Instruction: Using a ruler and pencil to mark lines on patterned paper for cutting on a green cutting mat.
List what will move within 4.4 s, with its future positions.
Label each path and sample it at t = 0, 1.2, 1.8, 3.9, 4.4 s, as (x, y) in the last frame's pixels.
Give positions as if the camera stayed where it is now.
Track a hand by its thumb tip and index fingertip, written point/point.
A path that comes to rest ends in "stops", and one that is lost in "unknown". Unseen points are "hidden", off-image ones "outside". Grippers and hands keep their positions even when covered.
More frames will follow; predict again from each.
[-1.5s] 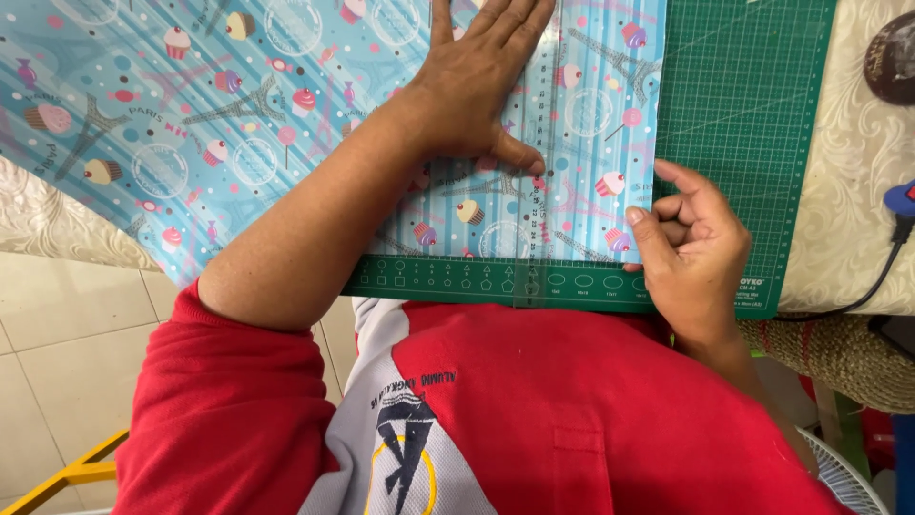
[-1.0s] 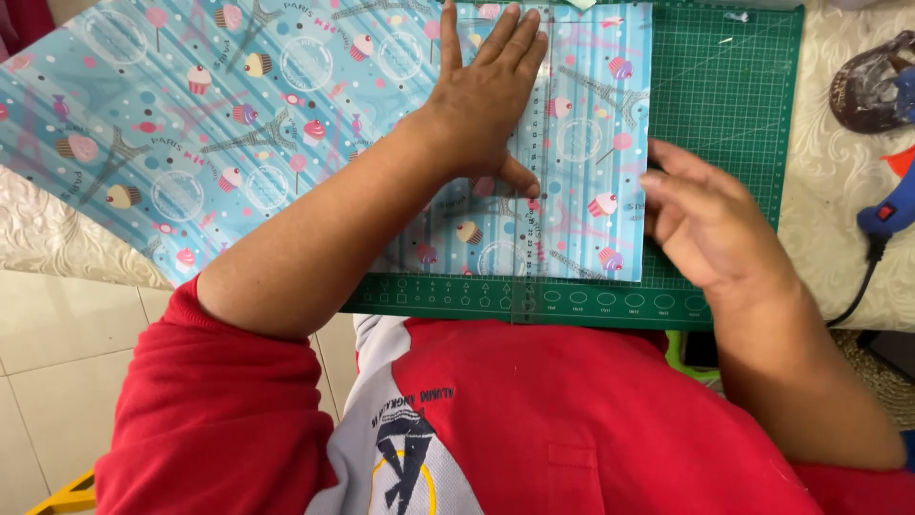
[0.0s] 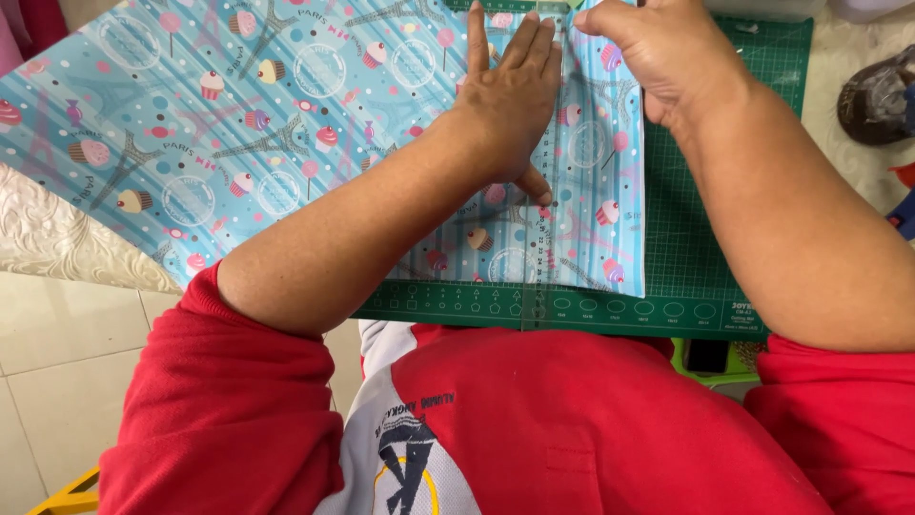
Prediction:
blue patterned paper with folded flap: (493, 154) (496, 147) (494, 144) (514, 152) (502, 152)
clear plastic ruler: (543, 167) (548, 164) (546, 161) outside outside
left hand: (546, 203)/(561, 34) (547, 202)/(561, 32) (548, 203)/(563, 34) (616, 194)/(671, 175) (628, 162)/(653, 166)
right hand: (581, 20)/(606, 9) (599, 190)/(582, 192) (587, 38)/(635, 50) outside outside

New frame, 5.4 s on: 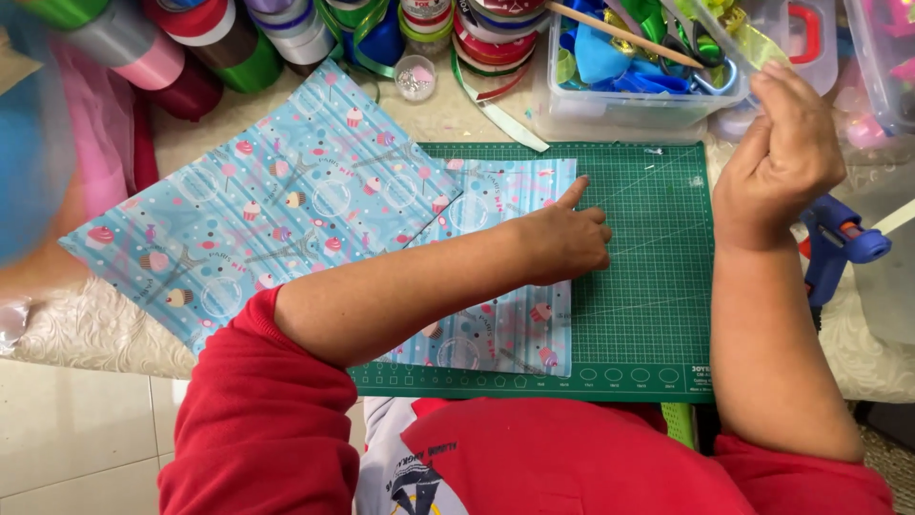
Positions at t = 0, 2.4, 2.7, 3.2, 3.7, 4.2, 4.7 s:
blue patterned paper with folded flap: (465, 265) (581, 198) (599, 183) (546, 226) (541, 242) (522, 252) (516, 253)
left hand: (569, 254)/(583, 264) (466, 103)/outside (453, 176)/(456, 157) (500, 134)/(518, 120) (587, 346)/(607, 254) (579, 355)/(600, 288) (571, 347)/(593, 300)
right hand: (790, 103)/(763, 79) (729, 105)/(754, 90) (728, 137)/(745, 117) (642, 333)/(663, 318) (645, 342)/(665, 308) (629, 345)/(654, 304) (613, 341)/(662, 288)

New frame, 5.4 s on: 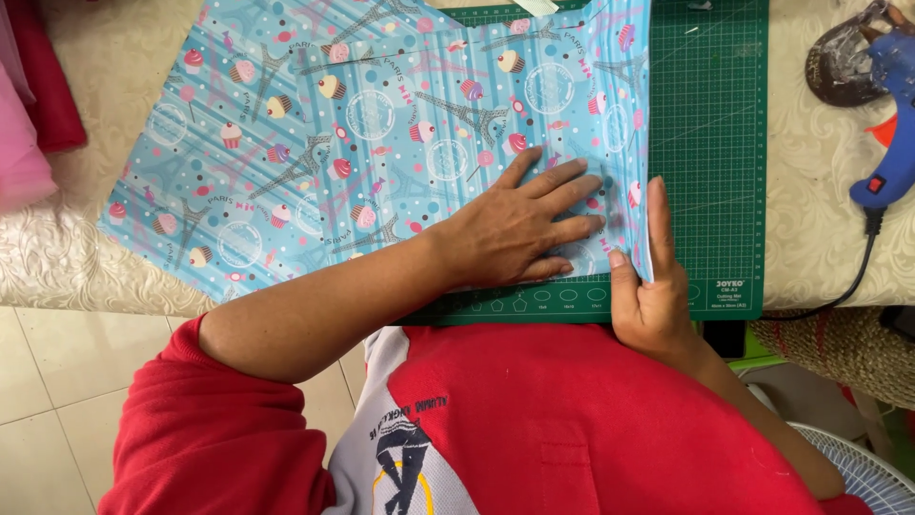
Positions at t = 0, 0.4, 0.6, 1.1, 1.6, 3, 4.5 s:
blue patterned paper with folded flap: (493, 157) (488, 161) (490, 162) (487, 166) (474, 151) (462, 145) (465, 154)
left hand: (570, 269)/(592, 225) (571, 268)/(592, 216) (573, 275)/(596, 170) (580, 103)/(586, 70) (578, 69)/(585, 54) (541, 49)/outside (539, 228)/(551, 48)
right hand: (620, 252)/(661, 190) (605, 259)/(639, 194) (604, 250)/(619, 191) (611, 257)/(631, 197) (620, 260)/(592, 190) (591, 255)/(547, 225) (567, 180)/(568, 109)

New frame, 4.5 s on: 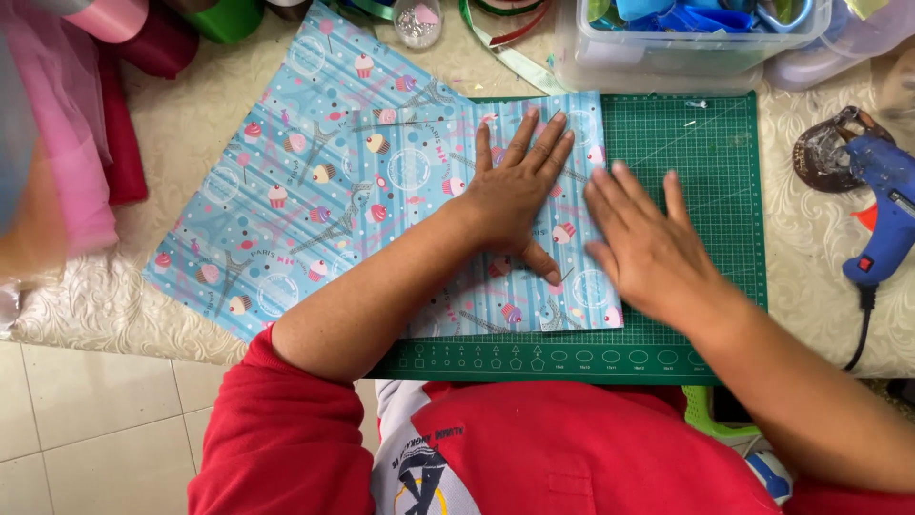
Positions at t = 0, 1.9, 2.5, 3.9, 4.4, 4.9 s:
blue patterned paper with folded flap: (489, 217) (480, 218) (479, 218) (409, 190) (395, 194) (395, 194)
clear plastic ruler: hidden hidden (703, 270) (671, 288) (674, 285) (666, 272)
left hand: (559, 288)/(569, 132) (532, 174)/(507, 101) (537, 158)/(516, 91) (510, 351)/(497, 313) (507, 353)/(493, 314) (490, 305)/(481, 278)
right hand: (584, 246)/(585, 184) outside (638, 255)/(630, 207) (528, 296)/(518, 278) (530, 289)/(521, 272) (540, 253)/(520, 230)

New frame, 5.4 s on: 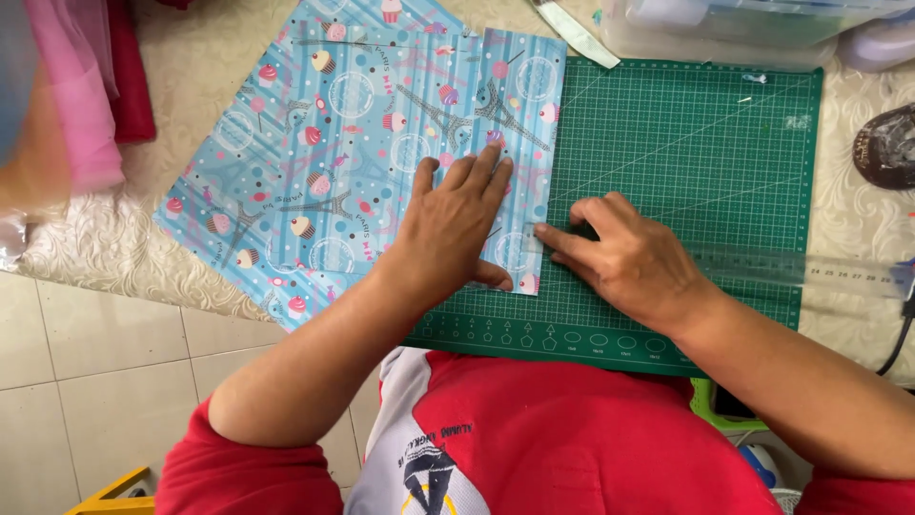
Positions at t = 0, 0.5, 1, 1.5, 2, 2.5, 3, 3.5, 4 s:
clear plastic ruler: (719, 263) (717, 257) (721, 239) (717, 207) (726, 153) (729, 132) (713, 137) (724, 202) (714, 276)
left hand: (508, 290)/(505, 164) (504, 284)/(505, 162) (518, 267)/(513, 121) (519, 271)/(505, 114) (513, 265)/(507, 108) (512, 264)/(508, 108) (512, 264)/(508, 108) (514, 262)/(510, 107) (512, 285)/(520, 181)
right hand: (552, 254)/(542, 230) (565, 238)/(556, 214) (558, 250)/(547, 226) (568, 187)/(560, 156) (573, 114)/(572, 83) (578, 66)/(584, 29) (581, 49)/(590, 10) (570, 176)/(565, 143) (565, 278)/(551, 257)

